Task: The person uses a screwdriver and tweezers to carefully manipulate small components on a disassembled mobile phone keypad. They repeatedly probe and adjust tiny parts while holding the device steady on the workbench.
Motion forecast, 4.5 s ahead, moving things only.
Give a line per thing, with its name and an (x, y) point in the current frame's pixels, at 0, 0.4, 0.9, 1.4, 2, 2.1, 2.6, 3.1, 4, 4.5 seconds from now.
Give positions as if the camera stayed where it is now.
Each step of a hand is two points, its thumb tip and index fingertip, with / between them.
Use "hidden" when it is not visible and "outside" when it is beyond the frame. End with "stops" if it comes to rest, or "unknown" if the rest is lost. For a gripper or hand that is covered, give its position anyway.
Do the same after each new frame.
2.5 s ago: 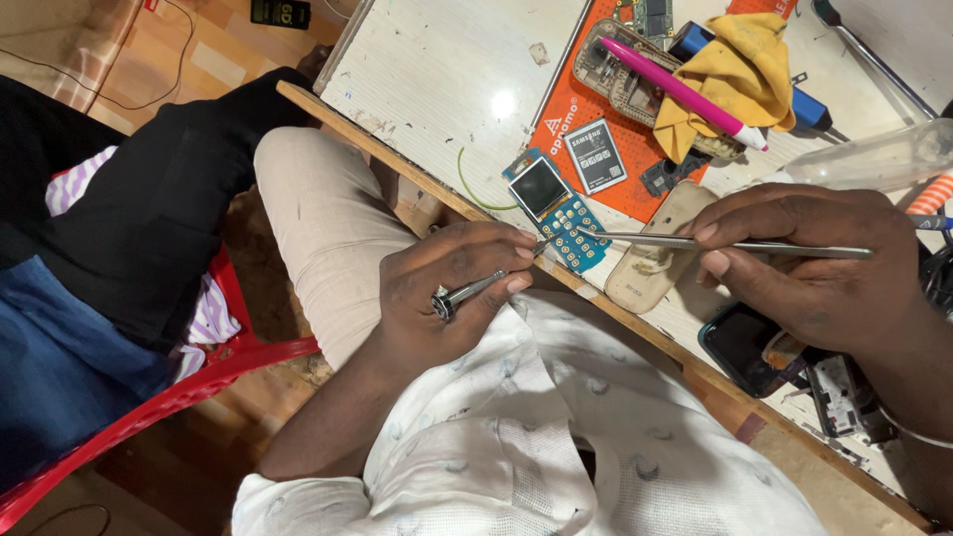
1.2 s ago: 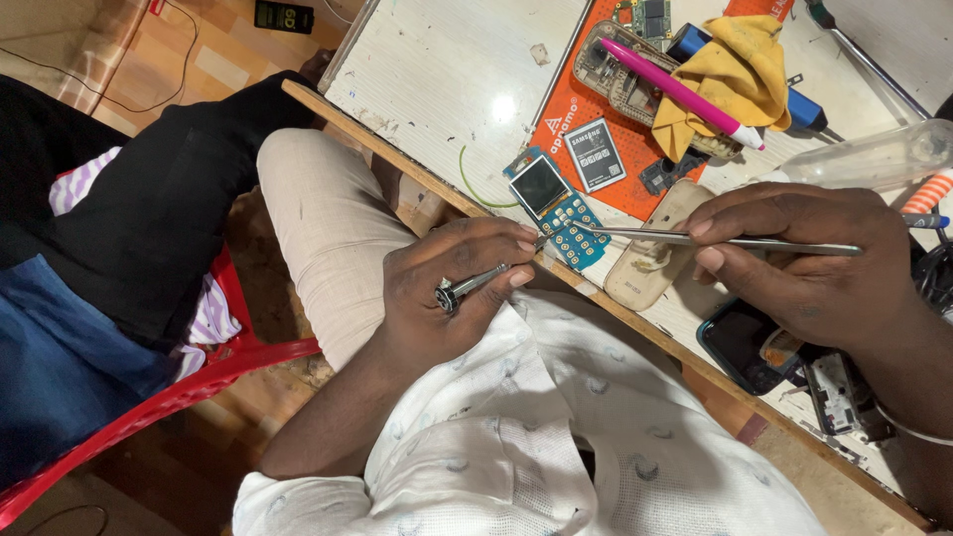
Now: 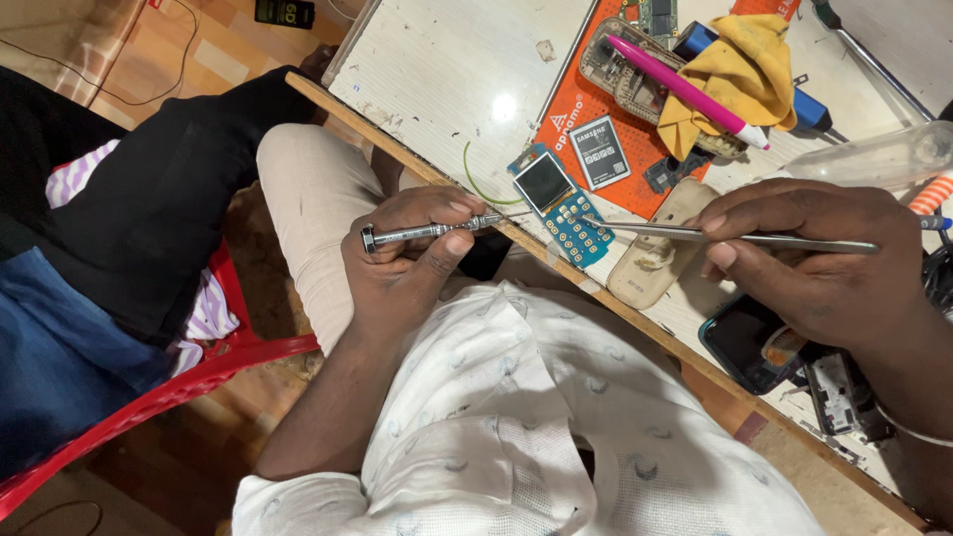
silver precision screwdriver: (442, 229) (442, 228) (442, 229) (443, 229) (443, 229) (443, 229) (443, 231) (438, 252) (585, 303) (535, 295)
curved metal tweezers: (730, 237) (728, 238) (734, 232) (736, 232) (738, 234) (739, 235) (745, 224) (782, 227) (796, 204) (801, 208)
left hand: (465, 239)/(459, 218) (465, 240)/(462, 217) (465, 238)/(462, 217) (468, 241)/(462, 217) (468, 239)/(461, 218) (468, 238)/(462, 217) (469, 245)/(463, 221) (480, 270)/(467, 240) (605, 297)/(631, 282) (572, 284)/(576, 266)
right hand: (717, 251)/(719, 230) (716, 253)/(716, 226) (722, 243)/(718, 216) (723, 242)/(719, 214) (726, 244)/(722, 219) (729, 246)/(727, 221) (740, 230)/(734, 206) (784, 224)/(775, 202) (783, 205)/(780, 185) (794, 211)/(786, 192)

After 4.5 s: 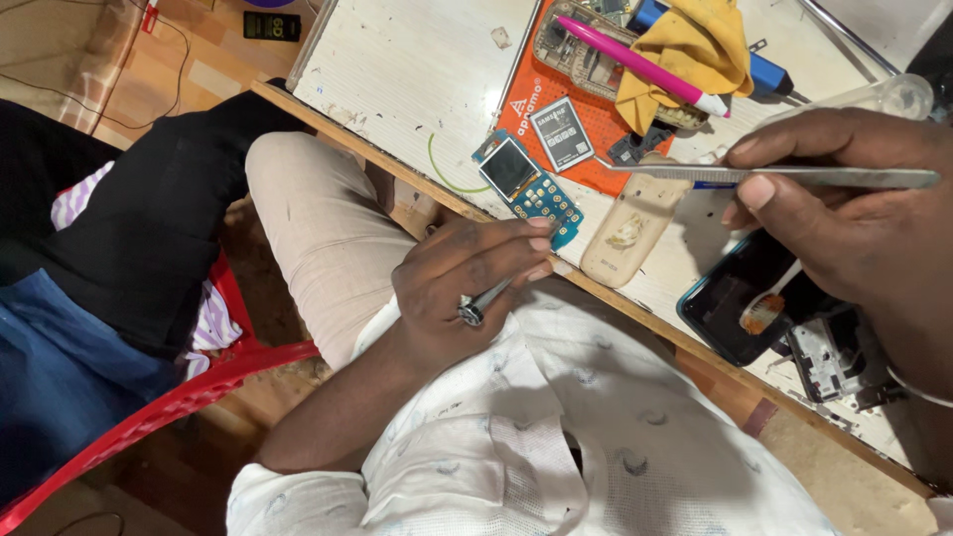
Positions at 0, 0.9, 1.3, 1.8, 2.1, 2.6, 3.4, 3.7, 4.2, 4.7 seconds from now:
silver precision screwdriver: (506, 280) (500, 277) (502, 273) (488, 264) (461, 240) (418, 226) (426, 232) (488, 254) (491, 260) (560, 278)
curved metal tweezers: (765, 174) (715, 201) (709, 202) (708, 201) (710, 202) (714, 202) (721, 202) (719, 197) (750, 184) (792, 202)
left hand: (544, 267)/(542, 248) (537, 258)/(533, 238) (538, 256)/(531, 236) (520, 251)/(515, 233) (491, 246)/(478, 219) (448, 227)/(435, 206) (465, 234)/(452, 210) (526, 246)/(516, 224) (531, 253)/(522, 234) (596, 277)/(595, 250)
right hand: (758, 177)/(750, 159) (707, 211)/(700, 185) (703, 211)/(695, 185) (700, 211)/(692, 185) (704, 213)/(698, 186) (705, 213)/(700, 187) (711, 209)/(708, 191) (713, 209)/(705, 190) (746, 187)/(737, 170) (770, 210)/(772, 192)

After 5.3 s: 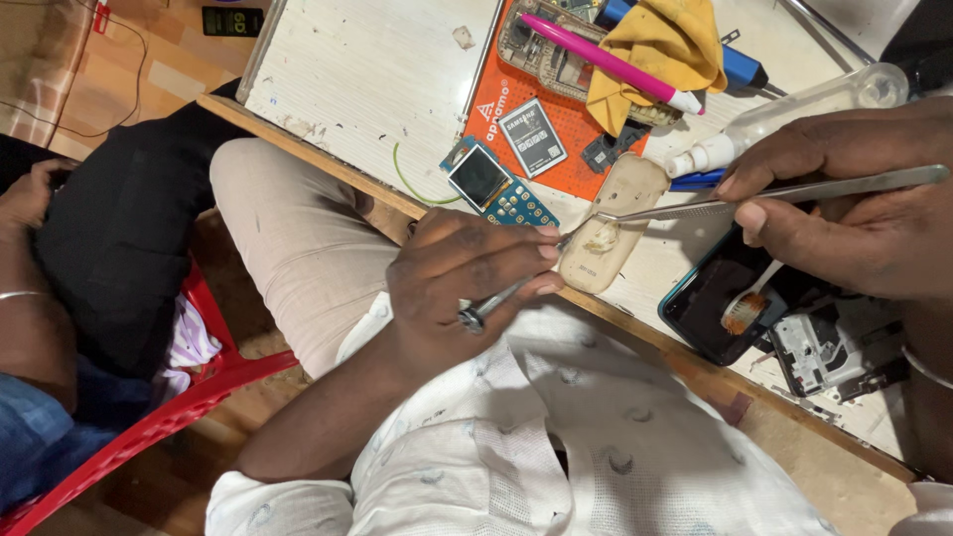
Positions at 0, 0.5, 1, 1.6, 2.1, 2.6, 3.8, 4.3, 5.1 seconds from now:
silver precision screwdriver: (523, 281) (504, 286) (499, 287) (501, 286) (500, 286) (527, 274) (467, 258) (477, 265) (476, 263)
curved metal tweezers: (768, 198) (798, 176) (796, 175) (793, 175) (794, 181) (806, 173) (734, 195) (710, 201) (693, 203)
left hand: (559, 279)/(552, 260) (544, 296)/(528, 271) (539, 298)/(523, 273) (539, 296)/(526, 271) (540, 295)/(527, 274) (566, 280)/(557, 256) (503, 254)/(484, 222) (514, 259)/(498, 236) (513, 258)/(496, 236)
right hand: (736, 206)/(742, 184) (771, 178)/(775, 157) (763, 184)/(767, 159) (766, 186)/(771, 162) (766, 206)/(772, 176) (774, 186)/(780, 159) (722, 199)/(718, 177) (705, 214)/(697, 192) (687, 216)/(681, 190)

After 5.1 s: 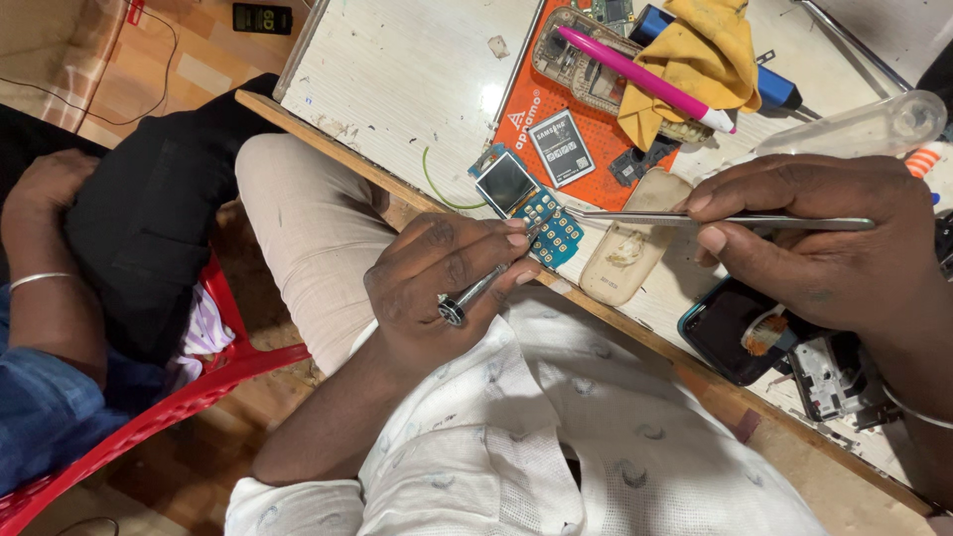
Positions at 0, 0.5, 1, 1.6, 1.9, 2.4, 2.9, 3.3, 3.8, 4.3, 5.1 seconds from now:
silver precision screwdriver: (499, 270) (436, 248) (408, 221) (407, 223) (407, 224) (408, 224) (405, 223) (491, 297) (567, 294) stops
curved metal tweezers: (719, 220) (726, 219) (726, 217) (725, 216) (724, 215) (721, 215) (726, 214) (802, 177) (824, 170) (826, 173) (805, 197)
left hand: (535, 266)/(521, 243) (473, 251)/(455, 222) (446, 222)/(423, 198) (448, 222)/(429, 198) (447, 225)/(428, 198) (447, 225)/(428, 198) (445, 226)/(426, 200) (537, 299)/(524, 270) (607, 292)/(606, 263) (601, 290)/(600, 265) (598, 288)/(599, 264)
right hand: (713, 233)/(708, 207) (721, 228)/(713, 209) (717, 225)/(715, 203) (711, 225)/(710, 202) (714, 220)/(713, 200) (711, 226)/(710, 207) (719, 220)/(716, 201) (805, 174)/(813, 148) (807, 165)/(810, 147) (814, 170)/(812, 153) (779, 205)/(785, 189)

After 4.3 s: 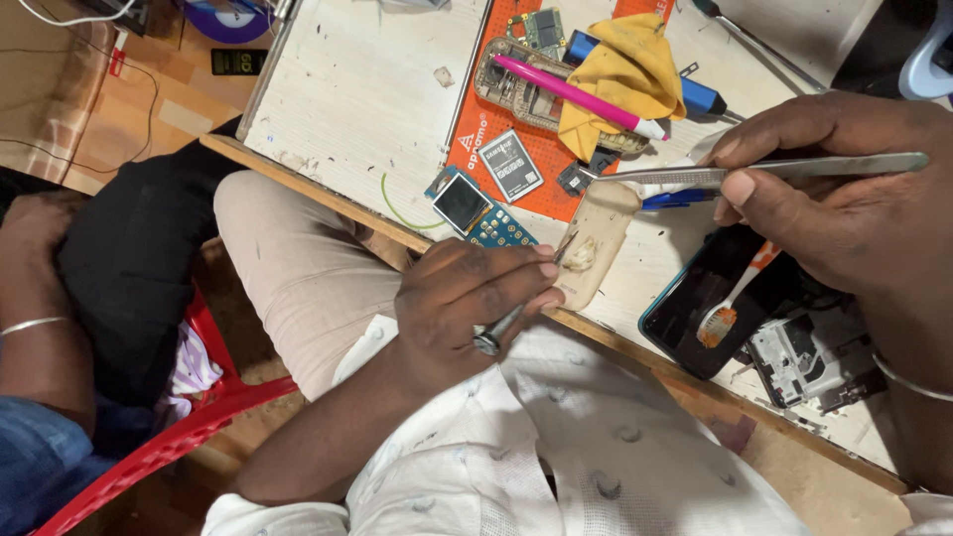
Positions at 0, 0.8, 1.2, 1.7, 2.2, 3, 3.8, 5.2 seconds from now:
silver precision screwdriver: (526, 298) (526, 302) (530, 284) (528, 284) (526, 285) (533, 285) stops
curved metal tweezers: (753, 171) (742, 194) (747, 189) (739, 202) (736, 205) (750, 198) (755, 199) (747, 201)
left hand: (560, 297)/(553, 272) (559, 295)/(553, 271) (558, 283)/(552, 261) (557, 277)/(550, 252) (559, 280)/(550, 252) (561, 286)/(551, 261) (566, 277)/(556, 252) (561, 275)/(554, 252)
right hand: (743, 169)/(740, 154) (719, 203)/(724, 188) (721, 194)/(724, 179) (708, 210)/(717, 189) (706, 216)/(713, 195) (719, 197)/(723, 182) (724, 200)/(727, 189) (709, 205)/(717, 190)

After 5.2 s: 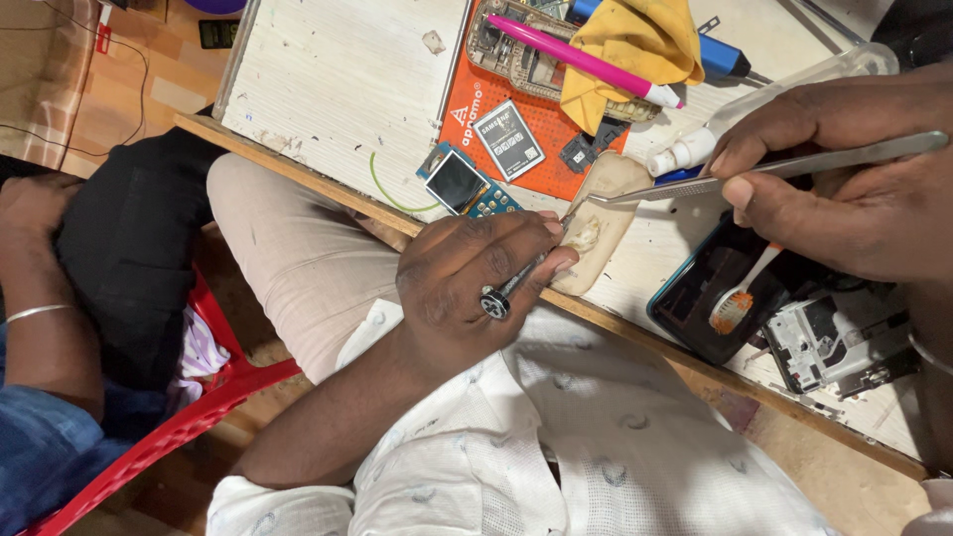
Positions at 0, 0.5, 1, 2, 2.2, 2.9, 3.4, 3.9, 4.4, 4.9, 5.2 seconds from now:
silver precision screwdriver: (533, 264) (532, 263) (535, 263) (534, 263) (533, 264) (527, 269) (560, 235) (541, 265) (534, 261) stops
curved metal tweezers: (768, 173) (770, 171) (769, 151) (763, 147) (775, 139) (772, 134) (696, 148) (768, 137) stops
left hand: (563, 257)/(556, 234) (566, 256)/(555, 233) (564, 255)/(556, 235) (565, 256)/(558, 233) (564, 256)/(556, 233) (565, 259)/(564, 246) (581, 248)/(562, 226) (568, 255)/(564, 237) stops
right hand: (725, 178)/(735, 162) (724, 172)/(734, 155) (744, 136)/(734, 138) (742, 124)/(734, 134) (742, 119)/(734, 129) (742, 140)/(737, 146) (672, 113)/(669, 121) (739, 121)/(731, 132) (739, 116)/(726, 121) (747, 122)/(735, 129) (743, 121)/(731, 128)

